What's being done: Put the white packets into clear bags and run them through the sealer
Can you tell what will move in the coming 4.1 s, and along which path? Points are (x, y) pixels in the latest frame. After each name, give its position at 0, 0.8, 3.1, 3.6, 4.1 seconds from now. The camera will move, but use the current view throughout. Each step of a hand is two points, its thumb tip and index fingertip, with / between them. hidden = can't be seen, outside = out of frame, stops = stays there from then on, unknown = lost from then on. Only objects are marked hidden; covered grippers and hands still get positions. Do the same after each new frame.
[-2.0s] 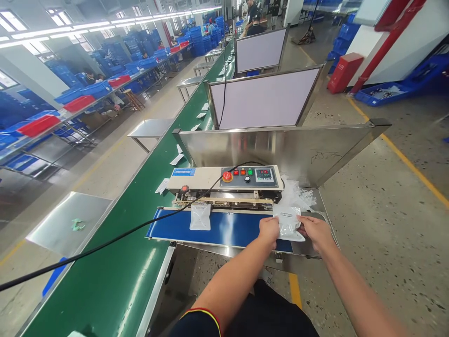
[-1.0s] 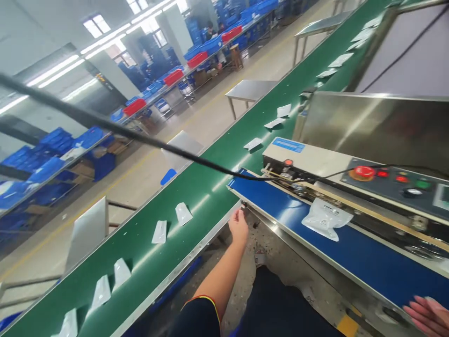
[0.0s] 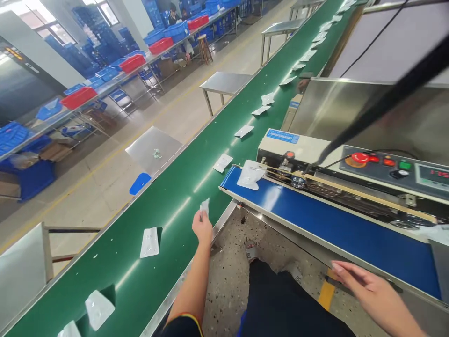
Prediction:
white packet in clear bag: (205, 208) hidden (280, 167) stops
white packet in clear bag: (149, 242) (149, 242) (185, 201) (257, 216) hidden
left hand: (204, 211)/(205, 210) (418, 249)/(406, 252) (190, 202)/(185, 199) (243, 206)/(242, 209) (400, 235)/(381, 241)

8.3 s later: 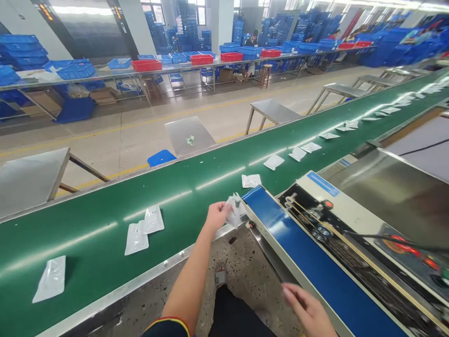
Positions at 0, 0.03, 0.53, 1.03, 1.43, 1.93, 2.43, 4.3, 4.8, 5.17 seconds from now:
white packet in clear bag: (234, 212) (239, 218) (316, 287) (370, 335) (337, 301) (254, 176) stops
white packet in clear bag: (239, 207) (246, 214) outside outside outside outside outside (247, 182) stops
white packet in clear bag: hidden hidden hidden hidden hidden (229, 232) (229, 232) hidden (218, 188) (228, 212)
white packet in clear bag: hidden hidden hidden hidden outside outside outside outside (218, 186) (232, 210)
left hand: (235, 205)/(234, 210) (242, 212)/(240, 217) (413, 316)/(381, 310) outside (429, 318)/(399, 315) outside outside unknown

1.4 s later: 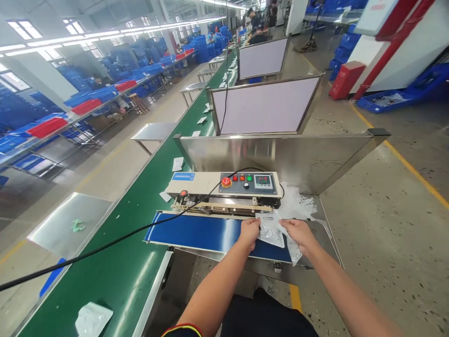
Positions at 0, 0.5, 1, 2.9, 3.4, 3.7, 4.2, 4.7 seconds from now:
white packet in clear bag: (271, 230) (168, 206) (168, 206) (168, 206) (168, 206) (168, 206) (168, 206) hidden
white packet in clear bag: (295, 248) (284, 235) (284, 229) (140, 232) (140, 232) (140, 232) (140, 232) hidden
white packet in clear bag: hidden (98, 327) (98, 327) hidden (113, 267) (70, 319) (143, 329) (259, 255)
white packet in clear bag: (93, 319) (93, 319) (93, 319) (93, 319) (61, 297) (107, 292) (208, 252) (293, 270)
left hand: (264, 213)/(261, 223) (282, 235)/(282, 249) (278, 218)/(277, 227) unknown
right hand: (279, 221)/(280, 226) (291, 220)/(287, 226) (287, 219)/(292, 221) unknown

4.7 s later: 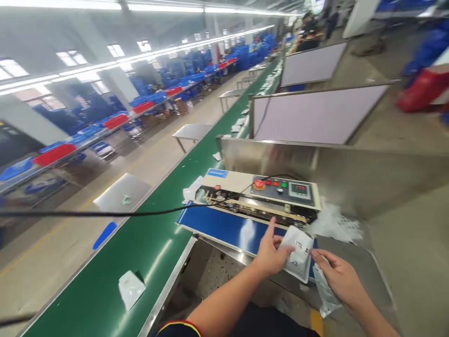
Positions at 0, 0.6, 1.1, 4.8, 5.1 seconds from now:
white packet in clear bag: (297, 252) (317, 242) hidden (197, 187) (197, 187)
white packet in clear bag: (326, 290) (351, 275) (322, 264) (188, 197) (188, 197)
white packet in clear bag: hidden hidden hidden (177, 246) (229, 272)
white packet in clear bag: hidden hidden hidden (180, 239) (235, 255)
left hand: (298, 249)/(290, 231) (309, 229)/(303, 236) unknown
right hand: (310, 252)/(311, 257) (335, 241)/(332, 247) (309, 232)/(308, 239) (225, 269)/(235, 270) (223, 242)/(226, 238)

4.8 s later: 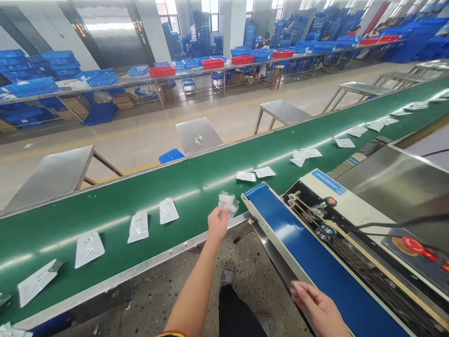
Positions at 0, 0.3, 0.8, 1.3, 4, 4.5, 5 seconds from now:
white packet in clear bag: (227, 205) (280, 277) (380, 326) outside (255, 172) stops
white packet in clear bag: (229, 201) (311, 278) outside outside (265, 190) stops
white packet in clear bag: (168, 211) (168, 211) (168, 211) (168, 211) (221, 189) (234, 204) (259, 235)
white packet in clear bag: (138, 227) (138, 227) (138, 227) (138, 227) (138, 227) (183, 229) (269, 235)
left hand: (228, 207)/(229, 211) (300, 263)/(291, 266) outside outside (217, 185)/(214, 186) unknown
right hand: (295, 282)/(290, 283) (331, 266)/(311, 252) unknown

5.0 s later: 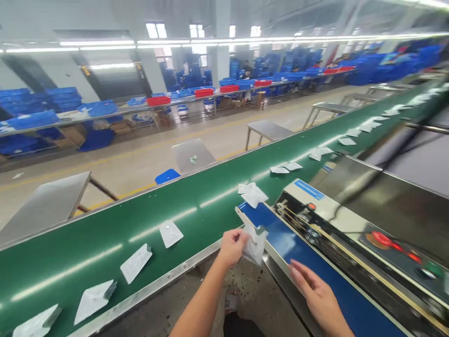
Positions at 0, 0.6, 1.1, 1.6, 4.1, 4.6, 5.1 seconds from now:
white packet in clear bag: (253, 245) outside outside (389, 312) (254, 196) stops
white packet in clear bag: (257, 240) outside outside outside (237, 197) stops
white packet in clear bag: (170, 233) (170, 233) (170, 233) (170, 233) (218, 216) (203, 227) (231, 218)
white packet in clear bag: (136, 263) (136, 263) (136, 263) (136, 263) (136, 263) (201, 230) (232, 214)
left hand: (249, 233)/(250, 240) (429, 333)/(400, 330) outside (395, 301)/(373, 287) (214, 212)/(216, 215) (200, 218)/(202, 224) (229, 213)/(231, 220)
right hand: (294, 270)/(289, 264) outside outside outside unknown

